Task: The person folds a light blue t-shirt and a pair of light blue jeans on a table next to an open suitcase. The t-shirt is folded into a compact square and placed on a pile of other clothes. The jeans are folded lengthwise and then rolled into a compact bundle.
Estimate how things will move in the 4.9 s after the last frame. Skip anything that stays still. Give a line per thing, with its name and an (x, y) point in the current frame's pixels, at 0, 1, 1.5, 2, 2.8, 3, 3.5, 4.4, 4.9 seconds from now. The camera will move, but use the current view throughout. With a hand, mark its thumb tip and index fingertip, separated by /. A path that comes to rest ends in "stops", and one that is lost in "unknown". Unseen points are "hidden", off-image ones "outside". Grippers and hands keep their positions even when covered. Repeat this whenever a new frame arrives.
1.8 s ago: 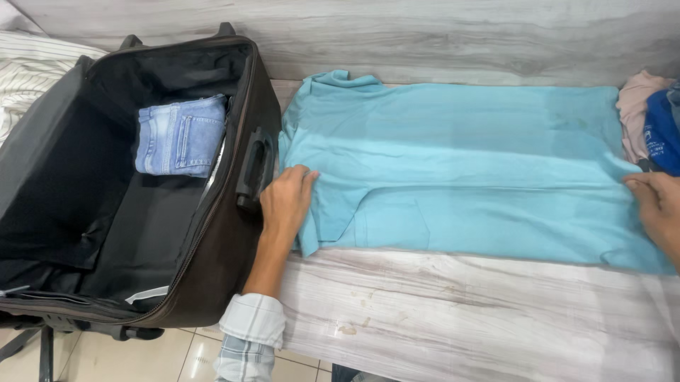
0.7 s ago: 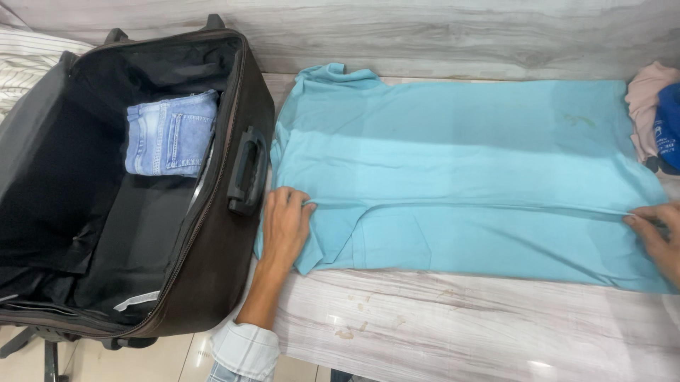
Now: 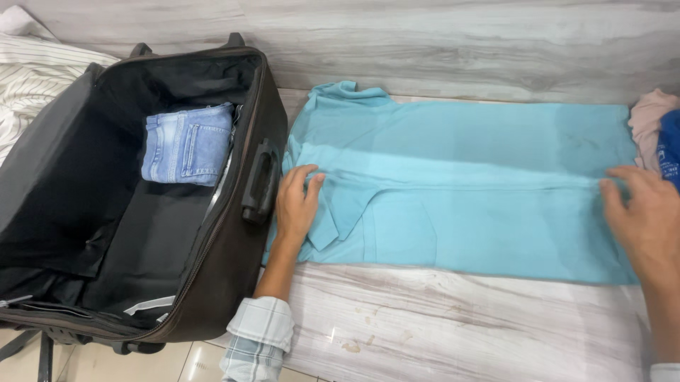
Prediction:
light blue t-shirt: (462, 188) (433, 188) (446, 185) (445, 180) (449, 184) (446, 188) (442, 181) (466, 192) (467, 185)
left hand: (321, 176)/(315, 168) (276, 173)/(303, 168) (326, 211)/(314, 196) (329, 216)/(317, 194) (308, 216)/(308, 200) (299, 215)/(296, 203) (277, 256)/(286, 241) (364, 227)/(350, 203) (376, 229)/(363, 194)
right hand: (610, 186)/(616, 183) (337, 214)/(345, 208) (379, 156)/(382, 146) (374, 161)/(368, 149) (379, 156)/(374, 149) (371, 133)/(369, 128) (414, 217)/(407, 213) (410, 270)/(405, 263) (439, 250)/(436, 210)

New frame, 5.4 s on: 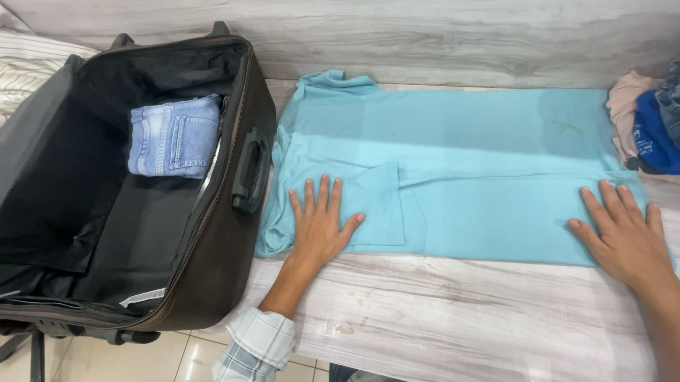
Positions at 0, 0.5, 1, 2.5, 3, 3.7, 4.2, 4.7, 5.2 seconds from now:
light blue t-shirt: (452, 172) (452, 203) (451, 205) (445, 205) (443, 208) (461, 244) stops
left hand: (361, 217)/(335, 181) (358, 247)/(336, 210) (363, 205)/(341, 172) (341, 125)/(330, 128) (326, 131)/(321, 131) (320, 222)/(310, 222) (356, 264)/(346, 230) (382, 288)/(379, 273) (379, 286)/(374, 281)
right hand: (573, 224)/(589, 193) (580, 267)/(597, 233) (559, 230)/(572, 201) (557, 146)/(562, 143) (590, 157)/(603, 156) (632, 255)/(641, 247) (646, 286)/(639, 271) (664, 288)/(660, 281) (663, 315)/(653, 304)

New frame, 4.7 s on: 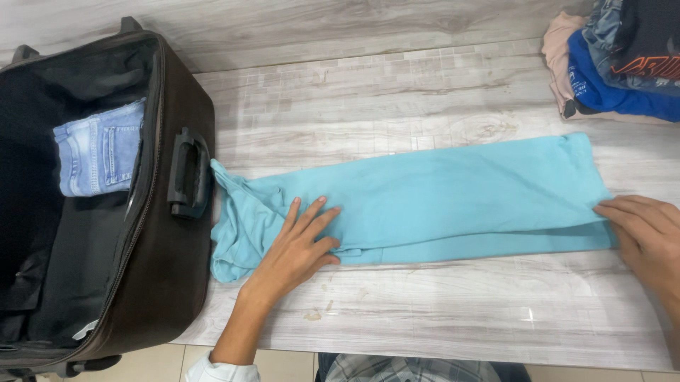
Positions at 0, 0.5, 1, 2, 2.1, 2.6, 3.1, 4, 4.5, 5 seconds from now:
light blue t-shirt: (412, 208) (412, 211) (415, 210) (418, 187) (419, 188) (414, 196) (414, 193) (419, 192) (467, 206) (452, 202)
left hand: (337, 264)/(333, 249) (334, 263)/(329, 258) (409, 265)/(409, 209) (476, 227)/(485, 210) (479, 223)/(489, 218) (491, 224)/(495, 224) (487, 223)/(489, 228) (463, 210)/(448, 169) (488, 231)/(469, 183) (447, 237)/(429, 188)
right hand: (609, 217)/(604, 210) (611, 242)/(601, 234) (511, 218)/(517, 174) (616, 153)/(616, 150) (624, 160)/(624, 161) (609, 182)/(633, 213) (603, 215)/(629, 225) (511, 179)/(520, 142) (591, 199)/(606, 165) (497, 214)/(504, 171)

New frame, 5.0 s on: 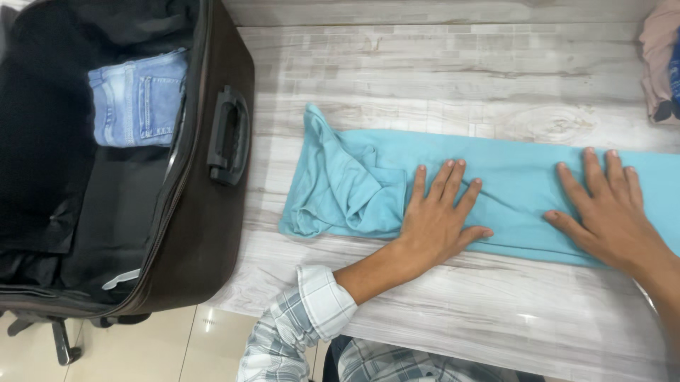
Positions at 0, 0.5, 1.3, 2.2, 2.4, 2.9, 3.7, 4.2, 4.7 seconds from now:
light blue t-shirt: (499, 197) (449, 201) (421, 201) (412, 199) (413, 199) (426, 200) (432, 202) stops
left hand: (491, 235)/(478, 179) (391, 213)/(385, 177) (290, 167)/(289, 131) (272, 171)/(292, 160) (272, 173)/(290, 158) (307, 187)/(300, 187) (311, 189)/(308, 179) (302, 186)/(295, 183) (306, 193)/(297, 180)
right hand: (549, 215)/(563, 169) (417, 203)/(418, 155) (330, 225)/(314, 221) (327, 303)/(307, 307) (354, 217)/(337, 211) (405, 151)/(397, 124) (410, 161)/(400, 134) (422, 171)/(418, 151) (436, 187)/(432, 176)

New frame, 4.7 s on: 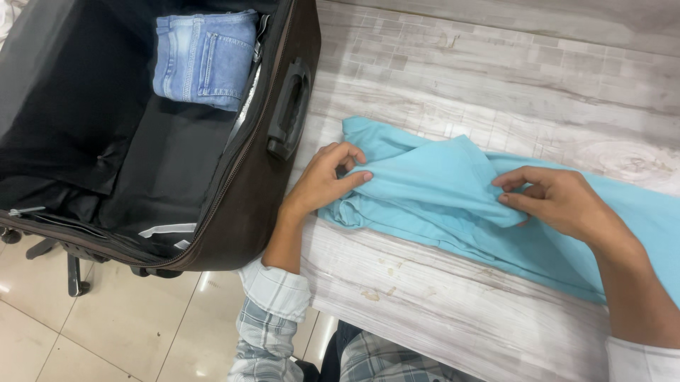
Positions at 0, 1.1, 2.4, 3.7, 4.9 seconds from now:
light blue t-shirt: (506, 214) (510, 220) (507, 214) (528, 220) (534, 216)
left hand: (370, 178)/(362, 164) (367, 170)/(368, 158) (352, 172)/(357, 161) (390, 169)/(373, 133) (436, 168)/(414, 131)
right hand: (506, 199)/(502, 186) (488, 183)/(497, 192) (475, 137)/(483, 141) (430, 214)/(436, 168) outside

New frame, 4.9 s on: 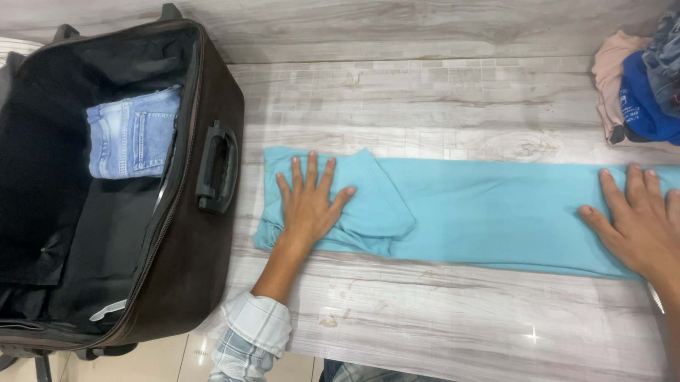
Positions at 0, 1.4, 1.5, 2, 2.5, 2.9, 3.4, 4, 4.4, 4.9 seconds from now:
light blue t-shirt: (452, 210) (469, 203) (468, 204) (466, 205) (450, 201) (417, 199) (413, 202) (415, 200) (419, 200) (420, 199)
left hand: (353, 189)/(331, 161) outside outside (664, 285)/(656, 219) (494, 229)/(471, 179) (494, 232)/(477, 184) (491, 220)/(479, 184) (508, 170)/(501, 153) (554, 245)/(541, 205) (527, 251)/(513, 198)
right hand: (582, 210)/(606, 174) outside outside outside (647, 198)/(678, 152) (518, 186)/(510, 150) (521, 237)/(527, 221) (533, 227)/(531, 216) (585, 194)/(579, 182) (576, 203)/(583, 194)

